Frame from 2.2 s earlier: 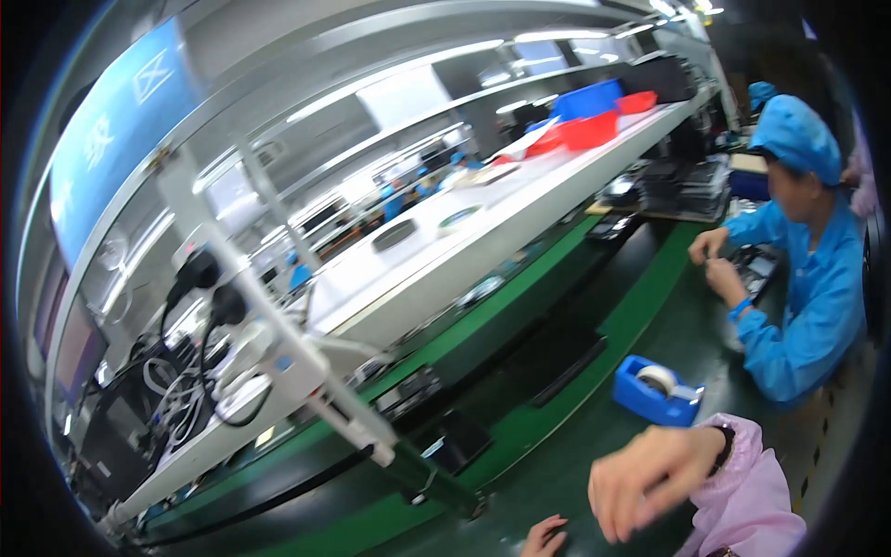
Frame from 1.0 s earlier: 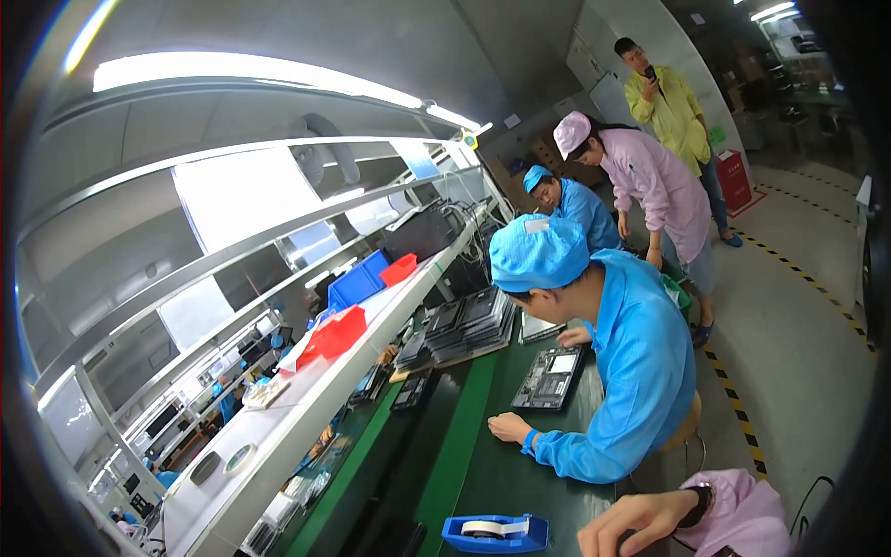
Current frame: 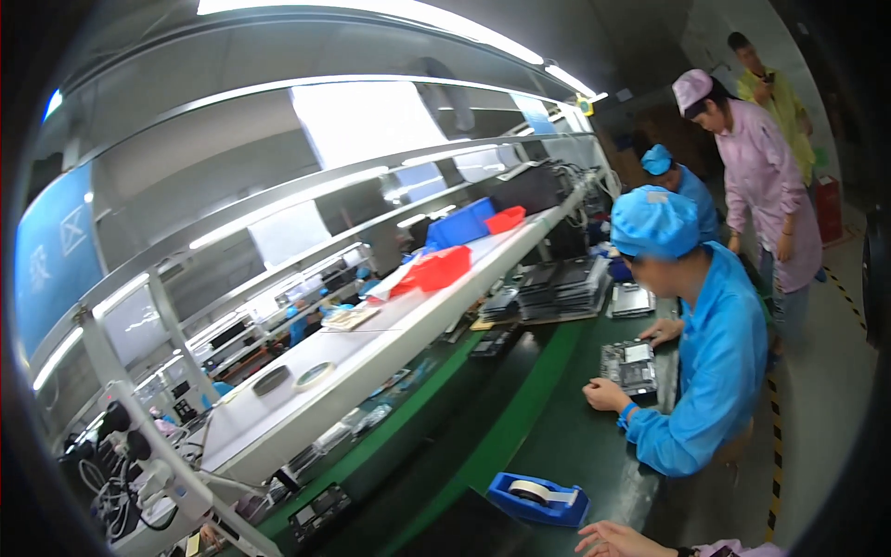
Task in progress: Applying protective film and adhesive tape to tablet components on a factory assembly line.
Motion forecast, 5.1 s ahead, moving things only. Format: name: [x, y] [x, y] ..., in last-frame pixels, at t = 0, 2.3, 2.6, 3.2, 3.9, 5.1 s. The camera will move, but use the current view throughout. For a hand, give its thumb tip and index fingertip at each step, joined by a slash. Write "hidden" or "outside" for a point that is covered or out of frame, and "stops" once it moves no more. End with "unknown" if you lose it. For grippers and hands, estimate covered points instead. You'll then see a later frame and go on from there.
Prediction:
black tablet with glossy screen: [466, 531] outside outside outside outside outside
right hand: [600, 532]/[582, 540] outside outside outside outside outside

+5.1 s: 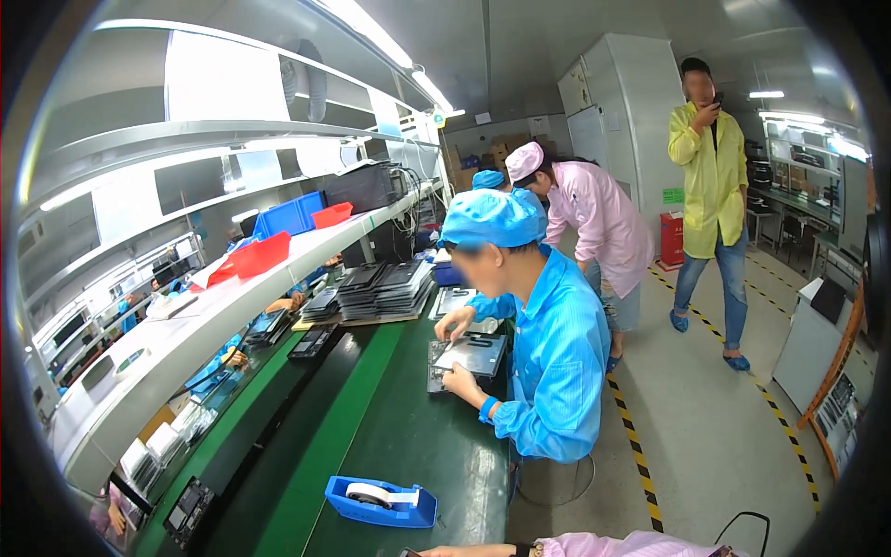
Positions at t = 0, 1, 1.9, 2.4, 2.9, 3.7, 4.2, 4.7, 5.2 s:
black tablet with glossy screen: [409, 553] outside outside outside outside outside outside outside outside
strip of white tape: hidden hidden hidden [424, 476] [435, 483] [433, 519] [415, 546] [415, 543] [409, 547]
right hand: outside outside [405, 469]/[413, 466] [436, 471]/[434, 456] [447, 484]/[450, 483] [442, 530]/[441, 531] [418, 546]/[415, 540] [407, 556]/[398, 527] [411, 554]/[407, 552]

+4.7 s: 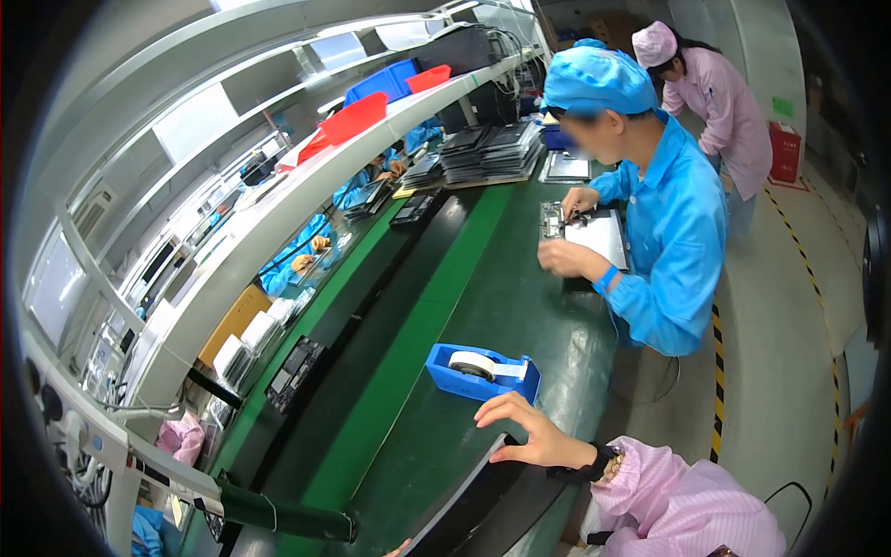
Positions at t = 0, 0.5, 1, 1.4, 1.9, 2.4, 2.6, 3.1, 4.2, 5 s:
black tablet with glossy screen: [462, 507] [460, 504] [476, 500] [482, 506] [470, 512] [465, 512] [454, 520] [464, 526] [476, 506] [475, 518]
strip of white tape: [500, 443] [490, 446] [494, 454] [504, 455] [508, 453] [507, 453] [507, 449] [511, 451] [518, 435] hidden
left hand: outside/[389, 550] outside/[362, 547] [481, 486]/[466, 464] [491, 487]/[480, 464] [497, 485]/[488, 471] [492, 482]/[484, 468] [498, 486]/[484, 468] [497, 476]/[466, 441] [442, 534]/[397, 521] outside/[420, 547]
right hand: [488, 459]/[482, 423] [492, 455]/[487, 451] [503, 459]/[492, 455] [499, 438]/[499, 445] [526, 428]/[518, 428] [507, 457]/[499, 451] [509, 458]/[506, 447] [565, 396]/[507, 376] [519, 449]/[513, 437] [529, 431]/[518, 434]

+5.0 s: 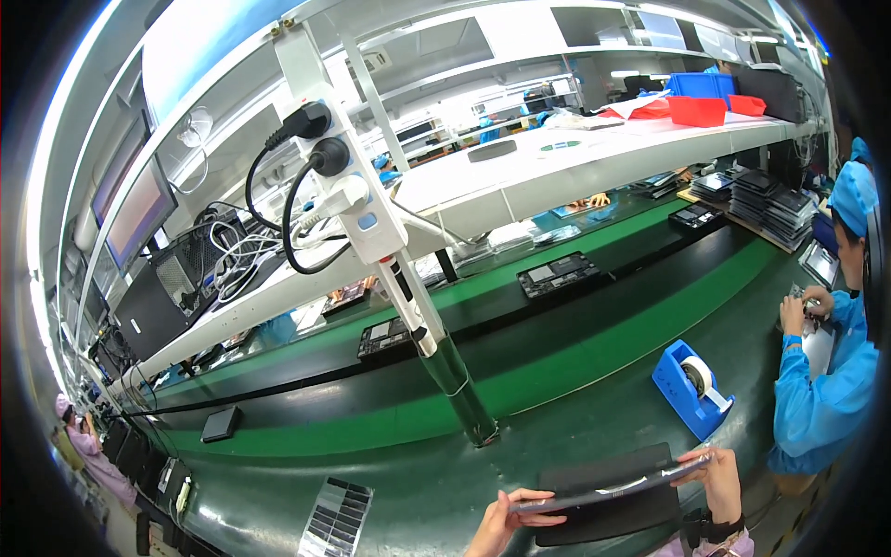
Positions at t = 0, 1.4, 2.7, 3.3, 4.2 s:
strip of white tape: hidden hidden [709, 388] [719, 407] [717, 404]
left hand: [503, 494]/[541, 488] [547, 516]/[553, 505] [530, 509]/[538, 502] [531, 510]/[539, 503] [537, 504]/[545, 498]
right hand: [701, 450]/[686, 450] [691, 455]/[686, 462] [714, 389]/[716, 392] [726, 414]/[736, 404] [724, 415]/[722, 416]

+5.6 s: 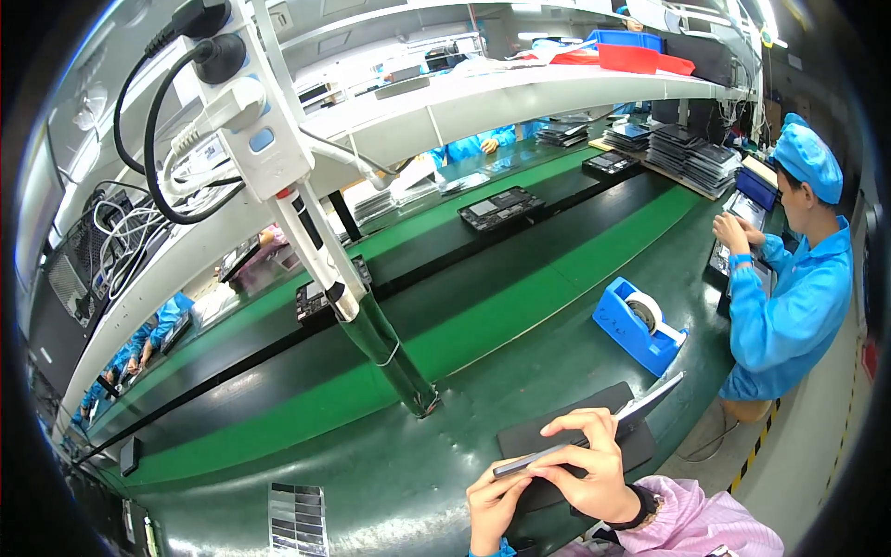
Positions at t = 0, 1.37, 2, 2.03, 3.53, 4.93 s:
black tablet with glossy screen: [592, 434] [590, 426] [607, 461] [616, 460] [572, 434] [603, 410]
strip of white tape: [536, 455] [510, 455] [529, 498] [537, 505] hidden hidden
left hand: [527, 478]/[530, 465] [505, 475]/[508, 468] [487, 491]/[473, 466] [489, 501]/[480, 477] [523, 477]/[487, 442] [509, 479]/[480, 445]
right hand: [538, 472]/[538, 464] [522, 457]/[540, 449] [667, 418]/[662, 403] [691, 409]/[672, 400] [618, 432]/[632, 399] [626, 426]/[631, 405]

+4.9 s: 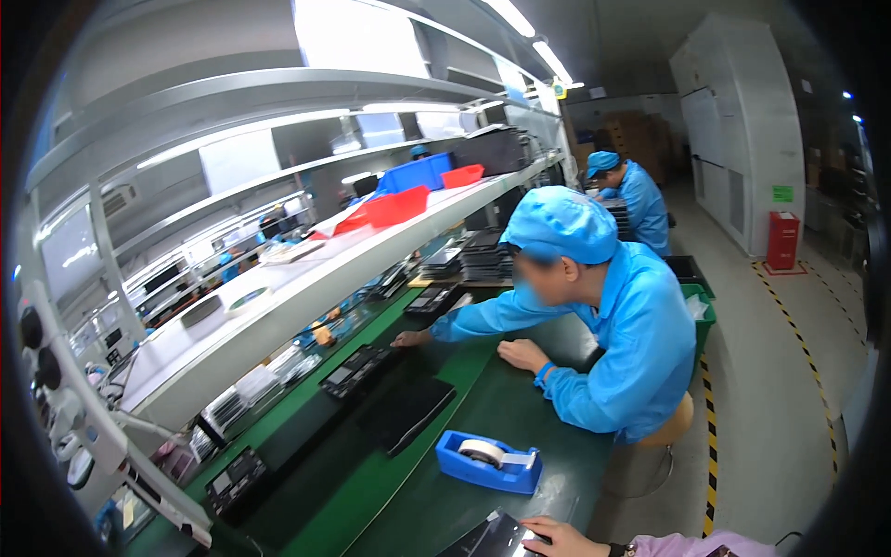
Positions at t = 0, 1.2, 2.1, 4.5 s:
black tablet with glossy screen: [494, 542] outside stops

